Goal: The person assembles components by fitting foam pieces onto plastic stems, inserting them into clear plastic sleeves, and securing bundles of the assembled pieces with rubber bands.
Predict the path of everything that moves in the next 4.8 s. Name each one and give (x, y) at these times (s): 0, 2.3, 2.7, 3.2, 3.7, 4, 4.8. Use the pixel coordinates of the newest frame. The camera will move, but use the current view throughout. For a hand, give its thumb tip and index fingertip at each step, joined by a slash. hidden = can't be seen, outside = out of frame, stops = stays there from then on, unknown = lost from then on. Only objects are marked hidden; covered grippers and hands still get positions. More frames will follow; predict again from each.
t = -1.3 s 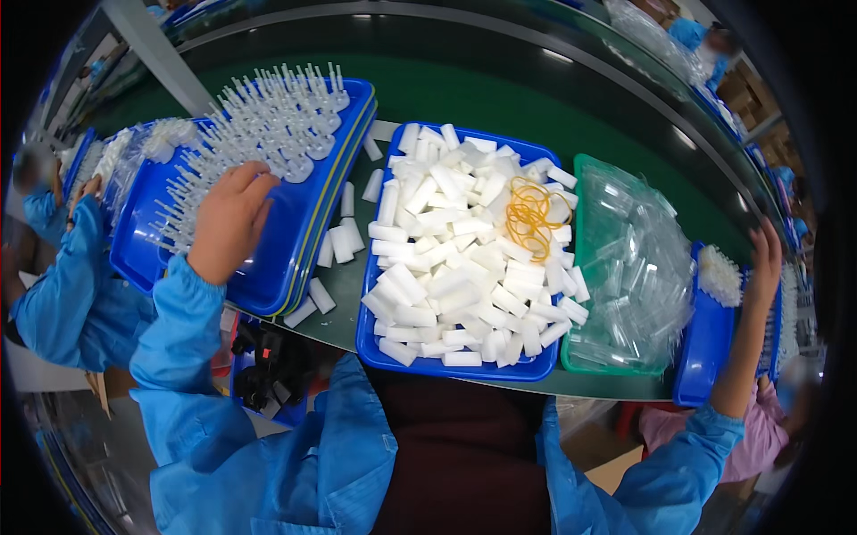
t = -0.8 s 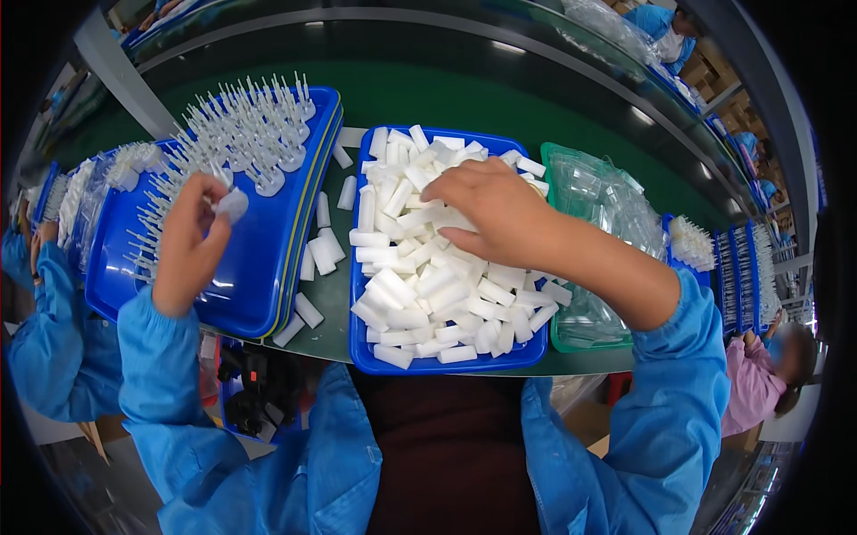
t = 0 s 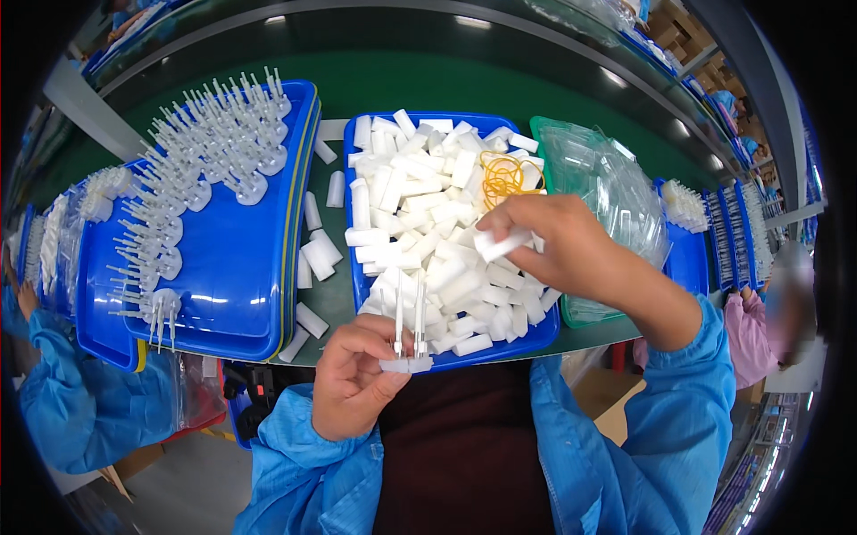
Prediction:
white plastic base with stems: (407, 340) (458, 351) (453, 352) (429, 356) (413, 358) (408, 345) (440, 339)
white foam piece: (501, 242) (492, 338) (484, 338) (451, 348) (440, 350) (434, 335) (470, 334)
white foam piece: hidden hidden hidden hidden (412, 165) (421, 167) (485, 271)
left hand: (409, 377)/(386, 355) (442, 373)/(432, 348) (445, 372)/(434, 352) (423, 379)/(407, 357) (417, 386)/(411, 382) (415, 368)/(415, 369) (442, 365)/(448, 362)
right hand: (507, 251)/(507, 238) (516, 334)/(505, 314) (502, 328)/(495, 308) (473, 333)/(466, 305) (425, 177)/(413, 151) (439, 173)/(426, 157) (508, 284)/(506, 273)

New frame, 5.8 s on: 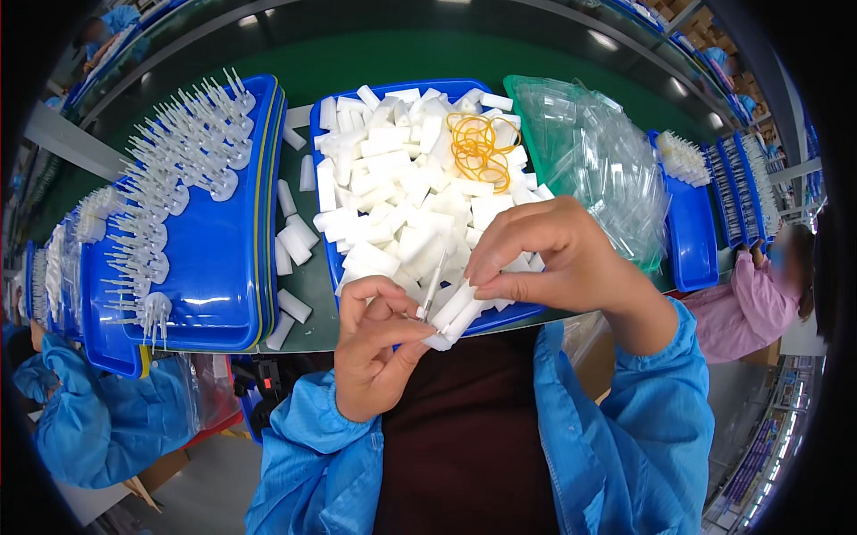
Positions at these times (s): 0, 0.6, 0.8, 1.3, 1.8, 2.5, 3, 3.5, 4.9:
white plastic base with stems: (431, 321) (411, 323) (400, 319) (394, 313) (415, 315) (439, 323) (444, 331) (444, 336) (421, 327)
white foam piece: (463, 320) (441, 318) (430, 313) (425, 303) (447, 306) (475, 324) (480, 330) (481, 331) (453, 325)
white foam piece: (454, 306) (431, 310) (419, 305) (413, 295) (435, 297) (461, 309) (467, 317) (471, 321) (440, 311)
white foam piece: hidden hidden hidden (383, 174) (428, 187) (469, 238) (464, 271) (458, 303) (417, 308)
left hand: (430, 341)/(434, 333) (413, 346)/(408, 340) (406, 344)/(405, 339) (397, 336)/(403, 335) (412, 340)/(429, 337) (432, 356)/(453, 358) (437, 361)/(457, 362) (440, 360)/(458, 362) (418, 354)/(425, 354)
right hand: (485, 297)/(484, 283) (425, 183)/(415, 164) (399, 178)/(380, 162) (403, 180)/(386, 164) (450, 194)/(435, 178) (498, 237)/(490, 233) (494, 269)/(489, 261) (494, 290)/(484, 286) (410, 179)/(403, 168)

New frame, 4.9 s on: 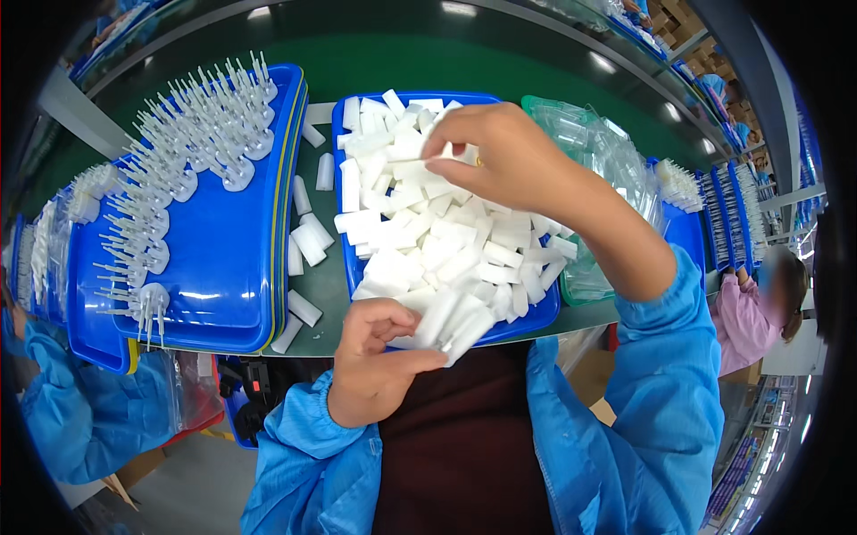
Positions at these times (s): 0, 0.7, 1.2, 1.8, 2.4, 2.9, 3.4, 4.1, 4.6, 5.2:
white plastic base with stems: (439, 334) (416, 320) (424, 325) (447, 332) (450, 339) (449, 346) (437, 336) (423, 329) (432, 331) (449, 330)
white foam piece: (437, 316) (407, 292) (415, 299) (437, 306) (442, 308) (451, 313) hidden hidden hidden hidden
white foam piece: hidden hidden (476, 206) (482, 269) (468, 324) (469, 336) (458, 326) (449, 308) (458, 309) (476, 311)
white foam piece: hidden hidden hidden hidden hidden hidden hidden (403, 141) (424, 164) (470, 234)
left hand: (434, 362)/(445, 362) (405, 336)/(408, 331) (418, 341)/(425, 338) (441, 346)/(450, 343) (436, 350)/(438, 338) (438, 359)/(423, 327) (423, 356)/(419, 347) (421, 348)/(435, 343) (430, 350)/(446, 343) (445, 352)/(463, 345)
right hand: (440, 188)/(433, 176) (423, 161)/(414, 150) (502, 212)/(492, 202) (523, 285)/(509, 270) (504, 321)/(504, 313) (504, 334)/(508, 326) (508, 312)/(507, 306) (422, 151)/(406, 129) (423, 188)/(407, 146) (466, 250)/(448, 207)

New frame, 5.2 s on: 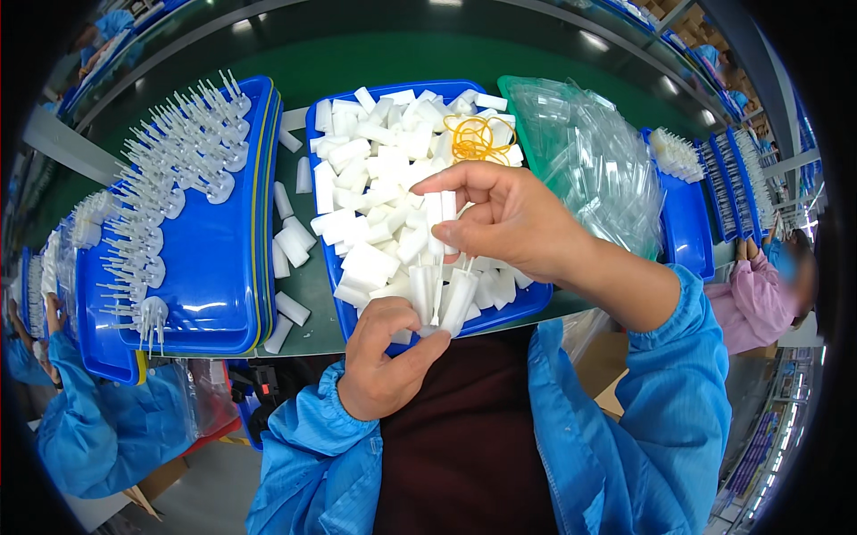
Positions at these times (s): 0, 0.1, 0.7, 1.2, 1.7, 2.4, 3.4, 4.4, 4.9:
white plastic base with stems: (433, 321) (433, 321) (434, 321) (446, 317) (462, 309) (463, 301) (463, 292) stops
white foam piece: (441, 222) (441, 231) (442, 290) (452, 299) hidden hidden hidden hidden hidden
clear plastic sleeve: hidden hidden hidden hidden hidden hidden (537, 272) (507, 279) (496, 286)
left hand: (432, 344)/(445, 336) (431, 343)/(445, 335) (427, 348)/(445, 333) (444, 347)/(428, 323) (471, 329)/(479, 303) (482, 325)/(474, 299) (484, 315)/(483, 284) (482, 300)/(475, 284) (479, 305)/(471, 288)
right hand: (436, 238)/(417, 196) (438, 244)/(417, 204) (449, 283)/(440, 265) (470, 298)/(471, 290) (495, 326)/(501, 314) (560, 150)/(577, 146) (543, 277)/(541, 224) (524, 282)/(519, 252) (523, 288)/(521, 260)

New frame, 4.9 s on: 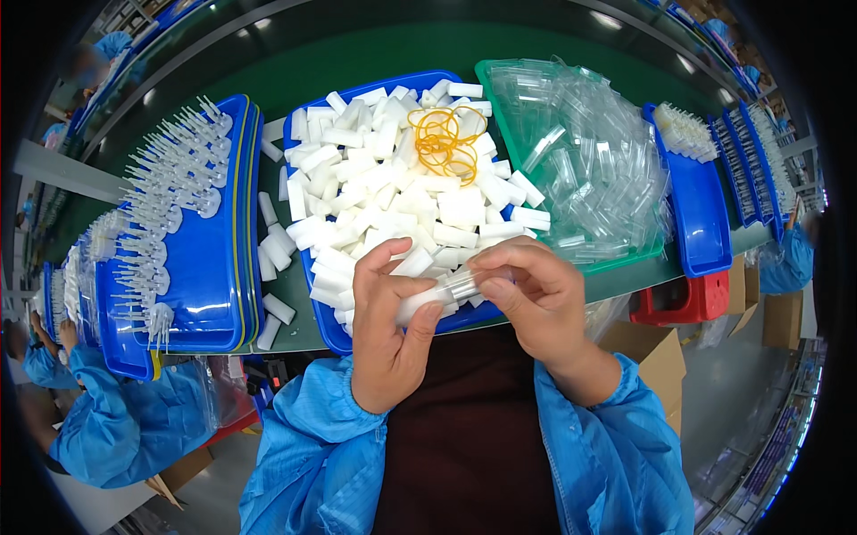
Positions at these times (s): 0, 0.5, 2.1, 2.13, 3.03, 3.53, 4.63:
white plastic base with stems: (419, 294) (431, 319) (428, 310) (426, 311) (439, 301) (438, 301) (427, 304)
clear plastic sleeve: (455, 286) (445, 331) (423, 321) (421, 322) hidden hidden hidden
clear plastic sleeve: hidden hidden (518, 79) (517, 85) (493, 276) (488, 280) (463, 295)
left hand: (439, 306)/(431, 289) (463, 371)/(419, 302) (435, 335)/(433, 306) (435, 333)/(432, 304) (453, 325)/(451, 292) (459, 320)/(448, 292) (448, 316)/(437, 297)
right hand: (485, 287)/(482, 258) (460, 333)/(457, 312) (529, 107)/(524, 94) (531, 113)/(529, 101) (501, 288)/(497, 235) (500, 290)/(499, 256) (501, 295)/(494, 272)

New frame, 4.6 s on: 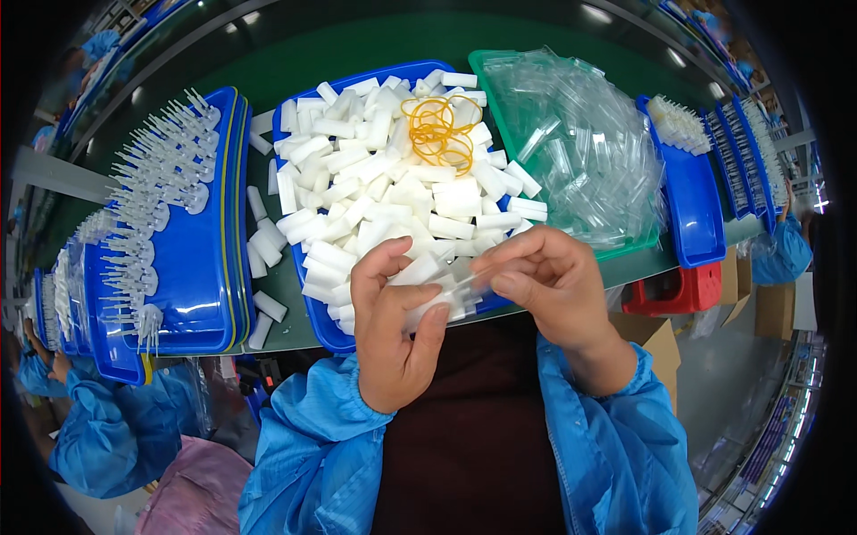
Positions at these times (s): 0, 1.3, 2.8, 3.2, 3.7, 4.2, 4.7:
white plastic base with stems: (424, 297) (415, 314) (420, 292) (428, 293) (435, 297) stops
clear plastic sleeve: (462, 288) (438, 322) hidden hidden hidden hidden hidden
clear plastic sleeve: hidden hidden (511, 200) (490, 260) (513, 244) (484, 264) (483, 274)
left hand: (447, 309)/(435, 290) (426, 329)/(410, 289) (422, 308)/(413, 279) (428, 311)/(420, 282) (433, 315)/(425, 286) (437, 313)/(431, 285) (451, 310)/(448, 283)
right hand: (502, 286)/(494, 263) (470, 354)/(452, 332) (510, 226)/(513, 196) (501, 282)/(485, 231) (503, 258)/(505, 204) (478, 283)/(475, 235) (481, 287)/(481, 234)

